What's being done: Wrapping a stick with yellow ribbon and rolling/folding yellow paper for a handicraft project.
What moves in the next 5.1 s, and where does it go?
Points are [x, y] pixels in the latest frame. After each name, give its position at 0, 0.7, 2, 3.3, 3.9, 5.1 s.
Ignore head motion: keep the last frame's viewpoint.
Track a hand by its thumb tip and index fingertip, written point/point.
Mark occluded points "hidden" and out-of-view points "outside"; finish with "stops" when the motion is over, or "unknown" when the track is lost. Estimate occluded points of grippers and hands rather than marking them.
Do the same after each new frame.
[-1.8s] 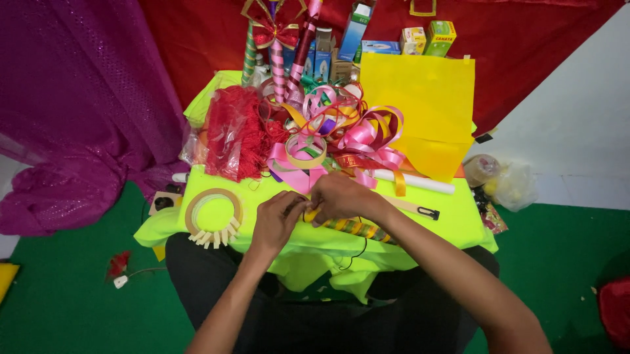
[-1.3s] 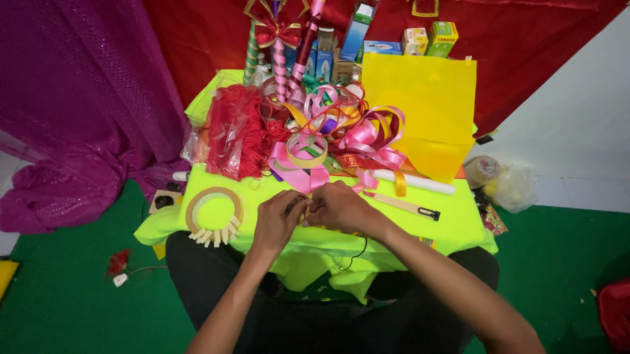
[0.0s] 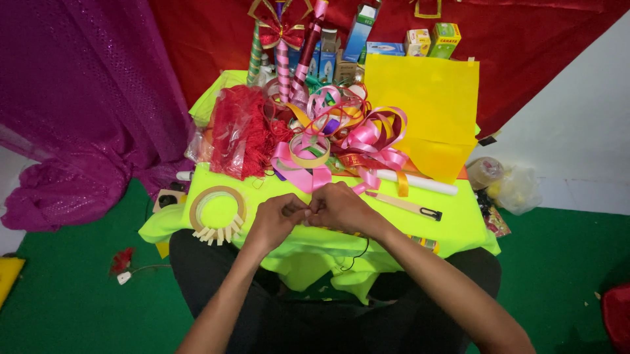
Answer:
thin dark red cord: [361, 253] [361, 253] [348, 242] [361, 237] [370, 229] [369, 225]
right hand: [311, 225]/[317, 218] [312, 228]/[312, 210] [311, 255]/[317, 226] [318, 242]/[312, 224] [323, 232]/[309, 220] [327, 234]/[309, 219]

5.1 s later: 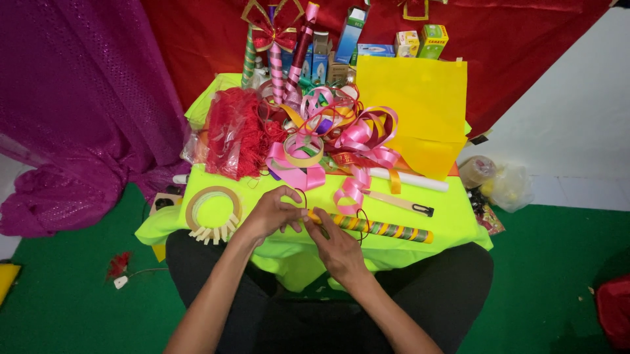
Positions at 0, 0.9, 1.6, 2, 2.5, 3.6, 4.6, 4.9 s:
yellow and green ribbon-wrapped stick: [370, 226] [362, 217] [355, 297] [346, 311] [346, 316] stops
thin dark red cord: [364, 224] [298, 234] [347, 234] [348, 262] stops
left hand: [305, 213]/[299, 203] [294, 192]/[282, 180] [328, 249]/[314, 226] [326, 273]/[312, 255] [327, 279]/[315, 256] [333, 278]/[324, 257] [333, 274]/[330, 259] [331, 273]/[330, 259]
right hand: [323, 233]/[305, 219] [286, 333]/[271, 311] [361, 249]/[353, 234] [356, 278]/[353, 268] [351, 284]/[353, 272] [346, 281]/[345, 270] [330, 281]/[326, 276] [332, 270]/[332, 278]

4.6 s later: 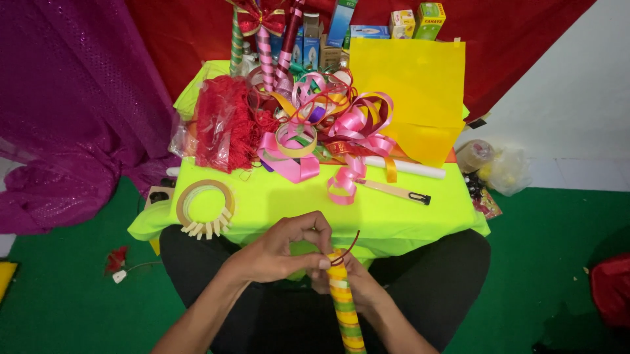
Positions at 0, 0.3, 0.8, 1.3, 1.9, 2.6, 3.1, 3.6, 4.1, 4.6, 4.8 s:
yellow and green ribbon-wrapped stick: [345, 305] [344, 306] [346, 303] [349, 306] [352, 305] [347, 305] [348, 246] [420, 250] [450, 268] [403, 293] [387, 298]
thin dark red cord: [345, 255] [345, 255] [347, 257] [352, 259] [352, 257] [352, 256] [351, 225] [341, 217] [345, 223] [345, 237] [346, 243]
left hand: [326, 265]/[323, 250] [325, 264]/[323, 250] [325, 268]/[325, 252] [327, 267]/[328, 257] [334, 268]/[334, 257] [331, 261]/[332, 254] [333, 242]/[334, 235] [339, 231]/[326, 230] [341, 236]/[325, 237] [336, 248]/[322, 246] [335, 255]/[321, 252]
right hand: [325, 271]/[320, 266] [327, 260]/[327, 268] [336, 257]/[325, 260] [338, 258]/[323, 262] [341, 266]/[328, 260] [359, 259]/[350, 256] [358, 245]/[354, 239] [339, 260]/[344, 238] [343, 256]/[341, 245] [357, 253]/[351, 249] [368, 244]/[360, 247]

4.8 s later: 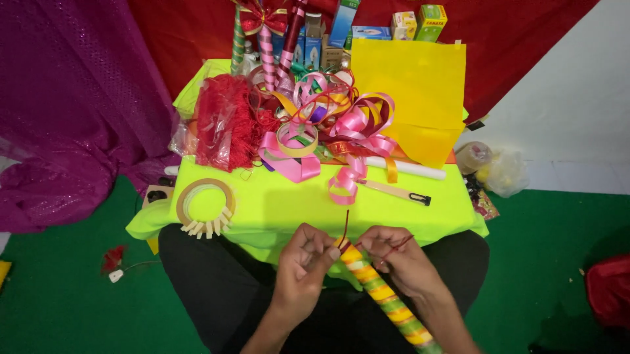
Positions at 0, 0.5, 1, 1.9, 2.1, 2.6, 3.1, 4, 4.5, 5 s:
yellow and green ribbon-wrapped stick: [388, 299] [395, 284] [382, 232] [376, 215] [376, 215] [375, 216] [376, 219] [381, 211] [379, 207] [377, 202]
thin dark red cord: [346, 244] [361, 242] [371, 253] [314, 208] [313, 207] [311, 206] [357, 277] [371, 269] [373, 261] [374, 255]
left hand: [336, 255]/[322, 253] [343, 253]/[337, 258] [328, 228]/[324, 233] [307, 214]/[300, 204] [308, 214]/[301, 204] [307, 210]/[305, 202] [308, 211]/[313, 213] [315, 201]/[320, 207] [316, 195]/[315, 200] [316, 186]/[317, 189]
right hand: [369, 245]/[360, 248] [371, 243]/[361, 248] [344, 233]/[339, 216] [314, 214]/[328, 223] [316, 214]/[322, 217] [318, 215]/[319, 213] [316, 223]/[314, 220] [322, 216]/[319, 211] [317, 214]/[318, 205] [318, 212]/[318, 200]

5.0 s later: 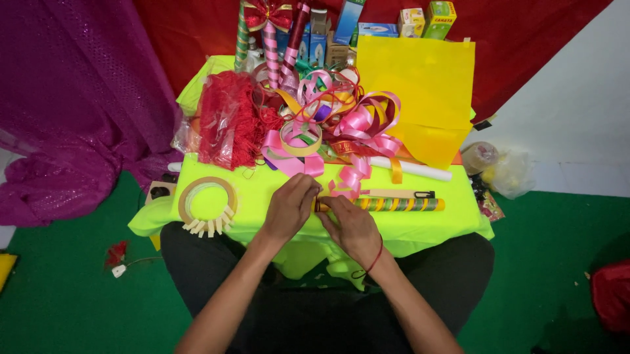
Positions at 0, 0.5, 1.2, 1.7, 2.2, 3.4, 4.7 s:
yellow and green ribbon-wrapped stick: [380, 205] [381, 204] [380, 203] [382, 205] [383, 204] [382, 206] [353, 306]
thin dark red cord: [376, 259] [375, 258] [373, 260] [353, 280] [355, 287] [355, 293] [325, 248]
left hand: [318, 187]/[319, 190] [319, 183]/[320, 187] [322, 182]/[321, 187] [324, 183]/[321, 189] [322, 183]/[320, 186] [317, 186]/[319, 188] [327, 223]/[338, 229]
right hand: [320, 213]/[320, 202] [323, 211]/[317, 200] [317, 211]/[319, 201] [319, 217]/[319, 210] [322, 220]/[323, 212] [324, 223]/[320, 221] [335, 235]/[332, 247]

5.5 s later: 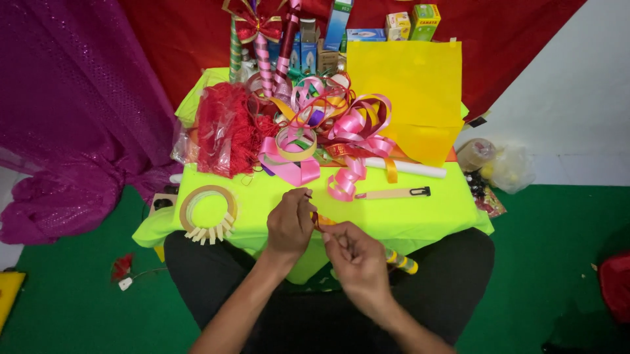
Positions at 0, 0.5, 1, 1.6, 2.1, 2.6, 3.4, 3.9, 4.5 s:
yellow and green ribbon-wrapped stick: [366, 244] [342, 241] [352, 245] [345, 281] [319, 304] [327, 306] stops
thin dark red cord: [316, 220] [310, 214] [304, 212] [301, 222] [303, 260] [311, 260] [314, 262] [313, 265] [317, 260]
left hand: [305, 200]/[305, 191] [305, 192]/[306, 187] [294, 177]/[293, 181] [281, 174]/[286, 181] [299, 209]/[295, 210] [311, 211]/[307, 211] [328, 218]/[322, 222] [332, 223]/[328, 222] [326, 225]/[325, 244]
right hand: [326, 242]/[319, 239] [306, 248]/[307, 228] [301, 245]/[297, 233] [316, 241]/[317, 238] [321, 253]/[318, 263] [336, 257]/[330, 258] [335, 251]/[330, 257] [328, 262]/[329, 256] [333, 273]/[326, 261]

